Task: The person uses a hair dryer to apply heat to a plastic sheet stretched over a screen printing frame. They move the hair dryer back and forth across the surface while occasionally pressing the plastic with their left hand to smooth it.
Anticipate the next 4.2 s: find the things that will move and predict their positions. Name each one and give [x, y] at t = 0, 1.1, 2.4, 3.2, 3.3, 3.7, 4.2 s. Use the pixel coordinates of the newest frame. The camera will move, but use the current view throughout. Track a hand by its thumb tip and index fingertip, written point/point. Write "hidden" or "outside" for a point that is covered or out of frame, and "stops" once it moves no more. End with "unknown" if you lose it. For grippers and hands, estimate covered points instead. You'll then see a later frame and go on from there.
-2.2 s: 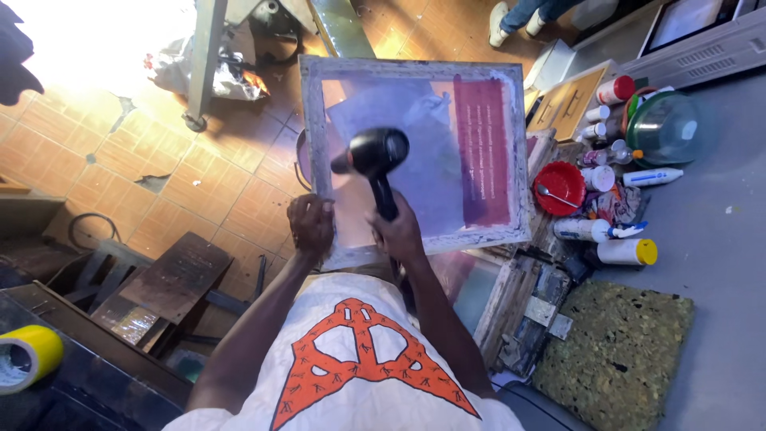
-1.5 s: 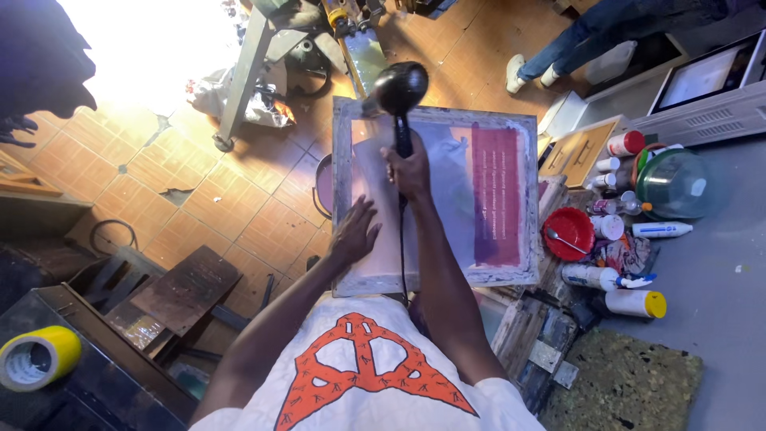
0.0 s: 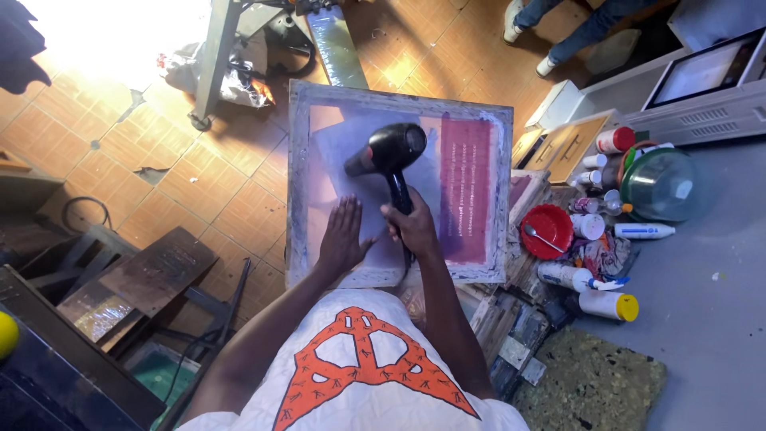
black hair dryer: [391, 156] [371, 173] [468, 214] [484, 182] [484, 176] [480, 180] [484, 191]
left hand: [379, 239]/[360, 203] [367, 238]/[351, 216] [381, 201]/[368, 164] [411, 231]/[396, 196] [411, 231]/[393, 197] [415, 231]/[391, 200] [429, 216]/[405, 185]
right hand: [381, 207]/[388, 198] [365, 222]/[370, 209] [444, 255]/[451, 251] [468, 225]/[476, 215] [471, 219]/[476, 213] [470, 225]/[474, 215] [471, 233]/[476, 228]

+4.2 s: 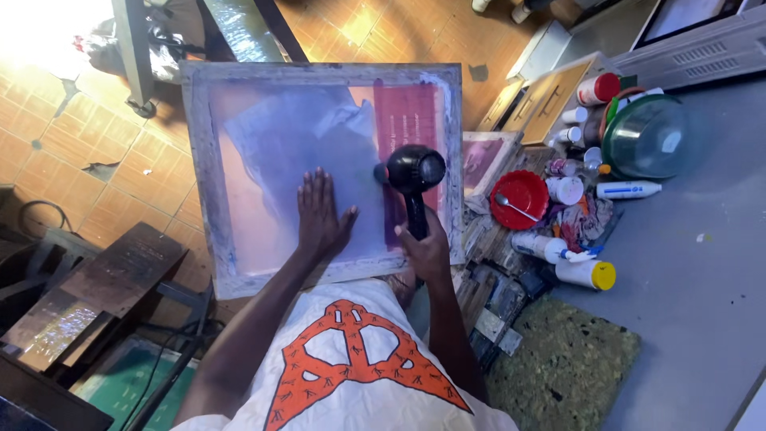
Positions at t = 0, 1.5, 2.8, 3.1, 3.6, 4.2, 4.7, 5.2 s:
black hair dryer: [413, 177] [350, 122] [392, 94] [419, 96] [447, 110] [489, 162] [491, 224] [494, 268]
left hand: [358, 209]/[329, 175] [336, 191]/[308, 164] [295, 140]/[264, 101] [314, 169]/[282, 135] [325, 198]/[300, 164] [328, 203]/[301, 172] [395, 244]/[375, 205] [416, 264]/[413, 225]
right hand: [400, 227]/[408, 220] [343, 180]/[351, 172] [373, 153]/[382, 144] [393, 151]/[403, 147] [420, 164]/[431, 158] [457, 205]/[468, 202] [461, 266]/[468, 259] [463, 304]/[467, 304]

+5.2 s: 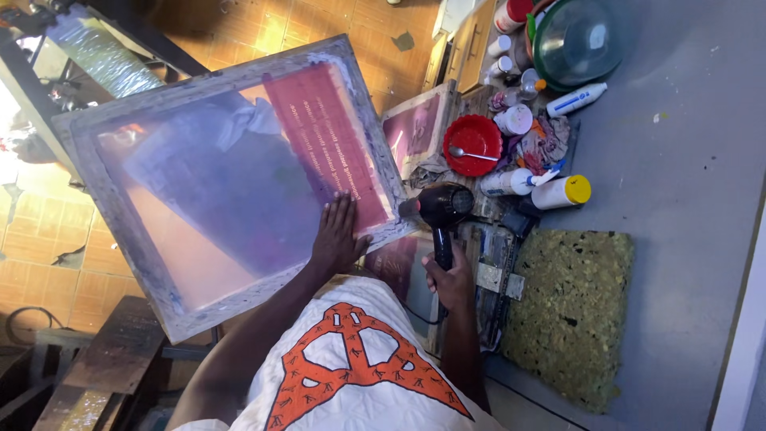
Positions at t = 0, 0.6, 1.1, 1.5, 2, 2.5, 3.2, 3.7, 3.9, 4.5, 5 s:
black hair dryer: [443, 212] [433, 204] [419, 157] [407, 126] [386, 86] [371, 50] [293, 43] [193, 62] [174, 71] [179, 74] [123, 82]
left hand: [373, 237]/[355, 200] [383, 222]/[372, 186] [371, 199]/[358, 164] [362, 182]/[345, 146] [350, 166]/[328, 133] [335, 149]/[306, 113] [290, 147]/[253, 117] [231, 166]/[184, 153] [228, 172]/[181, 159] [205, 171]/[159, 161] [206, 178]/[161, 159]
right hand: [424, 258]/[429, 257] [418, 250]/[423, 248] [404, 209]/[409, 202] [394, 180]/[399, 179] [378, 141]/[384, 136] [363, 108]/[370, 97] [300, 108]/[306, 93] [212, 126]/[220, 120] [205, 137]/[207, 118] [203, 137]/[207, 117] [158, 150]/[160, 128]

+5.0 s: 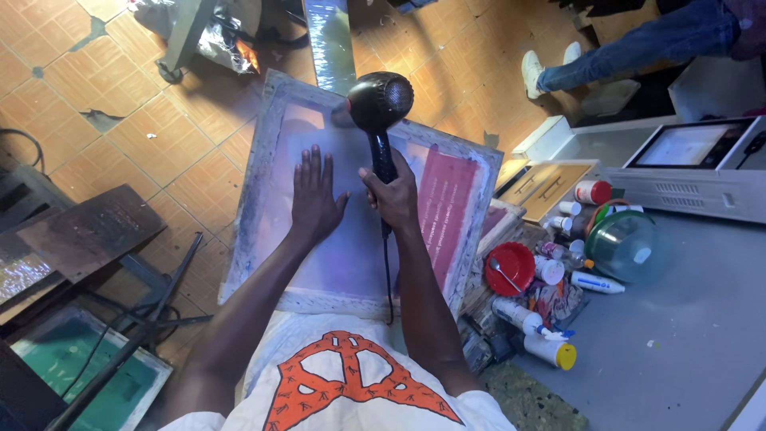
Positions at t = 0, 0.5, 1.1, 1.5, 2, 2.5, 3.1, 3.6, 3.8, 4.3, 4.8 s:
black hair dryer: [378, 110] [320, 97] [361, 111] [405, 134] [405, 133] [414, 129] [465, 196] [451, 228] [446, 247] [419, 216] [413, 186]
left hand: [353, 194]/[329, 155] [348, 209]/[334, 180] [352, 215]/[335, 178] [349, 193]/[325, 156] [349, 185]/[328, 150] [359, 209]/[342, 173] [388, 271]/[396, 248] [383, 284]/[393, 271] [384, 297]/[390, 291] [369, 268]/[345, 239] [373, 243]/[348, 211]
right hand: [362, 171]/[371, 154] [317, 161]/[327, 137] [348, 172]/[357, 157] [380, 187]/[389, 180] [382, 185]/[390, 179] [390, 179]/[399, 175] [433, 237]/[441, 236] [429, 274]/[436, 273] [429, 292]/[436, 280] [404, 264]/[413, 256] [397, 234]/[410, 217]

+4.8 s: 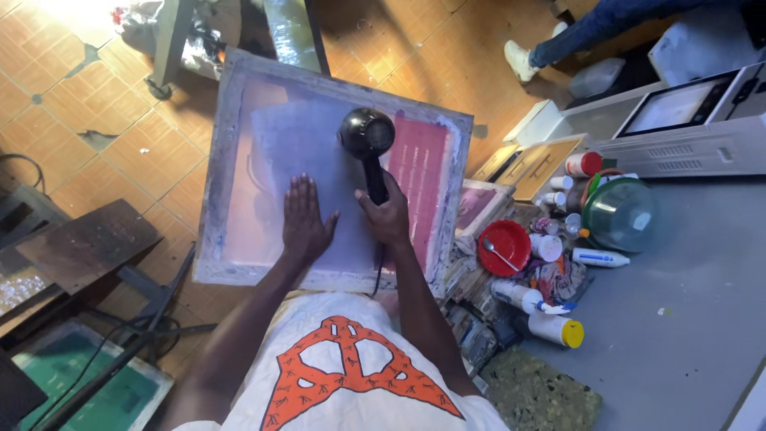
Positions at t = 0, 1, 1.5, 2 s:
black hair dryer: [366, 141] [460, 194] [445, 240] [484, 286]
left hand: [341, 213]/[313, 182] [367, 233]/[351, 195] [388, 249]/[383, 209] [400, 261]/[392, 222]
right hand: [355, 190]/[369, 175] [434, 235]/[443, 229] [419, 278]/[425, 280] [451, 316]/[454, 315]

